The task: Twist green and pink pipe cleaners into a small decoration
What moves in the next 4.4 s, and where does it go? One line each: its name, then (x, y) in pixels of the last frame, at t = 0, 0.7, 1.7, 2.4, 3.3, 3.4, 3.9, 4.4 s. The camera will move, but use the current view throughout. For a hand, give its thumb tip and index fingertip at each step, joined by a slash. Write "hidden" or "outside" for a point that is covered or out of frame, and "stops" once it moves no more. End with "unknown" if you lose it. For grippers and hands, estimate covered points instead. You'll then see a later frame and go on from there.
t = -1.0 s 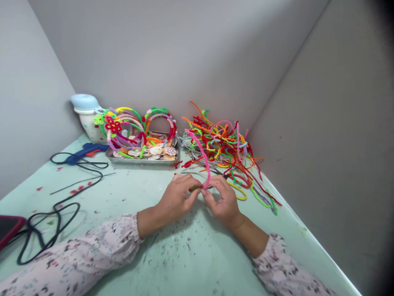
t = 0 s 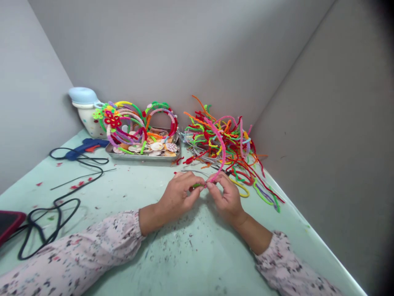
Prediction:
pink pipe cleaner: (223, 151) (223, 152) (233, 156) (234, 158) (245, 174) stops
right hand: (210, 184)/(208, 186) (211, 182)/(208, 186) (208, 189)/(206, 188) (209, 189)/(207, 187) (207, 191)/(206, 188) stops

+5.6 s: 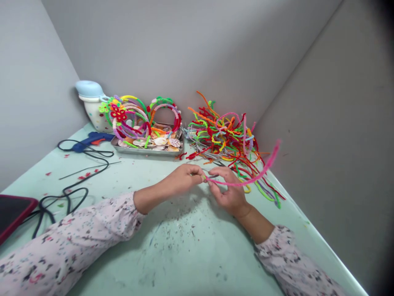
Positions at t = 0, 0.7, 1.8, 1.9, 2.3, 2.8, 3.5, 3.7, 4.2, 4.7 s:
pink pipe cleaner: (251, 181) (250, 186) (237, 156) (241, 155) (235, 152) (220, 147) (210, 150) (207, 149) (205, 151) (201, 155)
right hand: (212, 183)/(209, 174) (211, 187)/(207, 184) (212, 187)/(209, 184) (213, 185)/(210, 183) (214, 183)/(211, 182) (211, 179)/(212, 182) (207, 177)/(207, 178) stops

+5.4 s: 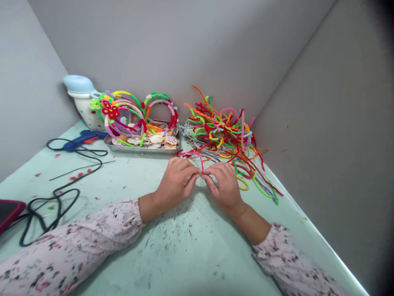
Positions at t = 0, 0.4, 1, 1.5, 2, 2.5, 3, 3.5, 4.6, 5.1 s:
pink pipe cleaner: (198, 154) (198, 154) (197, 155) (195, 158) (194, 160) (200, 182) (198, 185) (186, 213) (191, 212) (198, 222)
right hand: (204, 176)/(204, 174) (204, 177)/(204, 175) (204, 178)/(204, 175) (204, 178)/(204, 177) (205, 179)/(205, 178) (206, 179)/(204, 182) (206, 178)/(203, 183) (206, 177)/(205, 185) (206, 179)/(205, 173) (206, 178)/(205, 174)

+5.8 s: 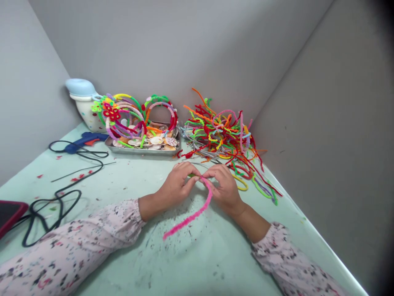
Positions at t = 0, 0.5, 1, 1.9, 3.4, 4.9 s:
pink pipe cleaner: (201, 211) (194, 169) (204, 158) (210, 148) (195, 149) (195, 148)

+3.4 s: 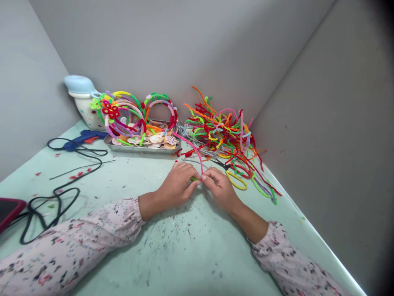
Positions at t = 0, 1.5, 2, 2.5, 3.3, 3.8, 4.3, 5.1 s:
pink pipe cleaner: (195, 148) (195, 147) (190, 157) (187, 159) (202, 176) (199, 180) (201, 178) (196, 186)
right hand: (203, 176)/(204, 183) (202, 178)/(201, 175) (202, 178)/(201, 176) (202, 178)/(202, 176) (203, 178)/(201, 177) (204, 177)/(202, 180) stops

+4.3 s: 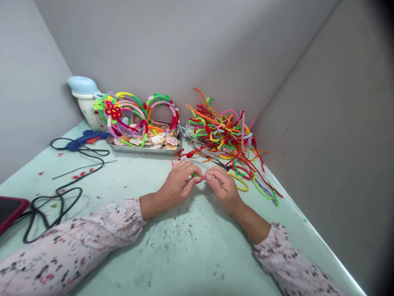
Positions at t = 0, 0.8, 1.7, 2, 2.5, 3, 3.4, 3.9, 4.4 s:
pink pipe cleaner: (203, 178) (197, 187) (196, 193) stops

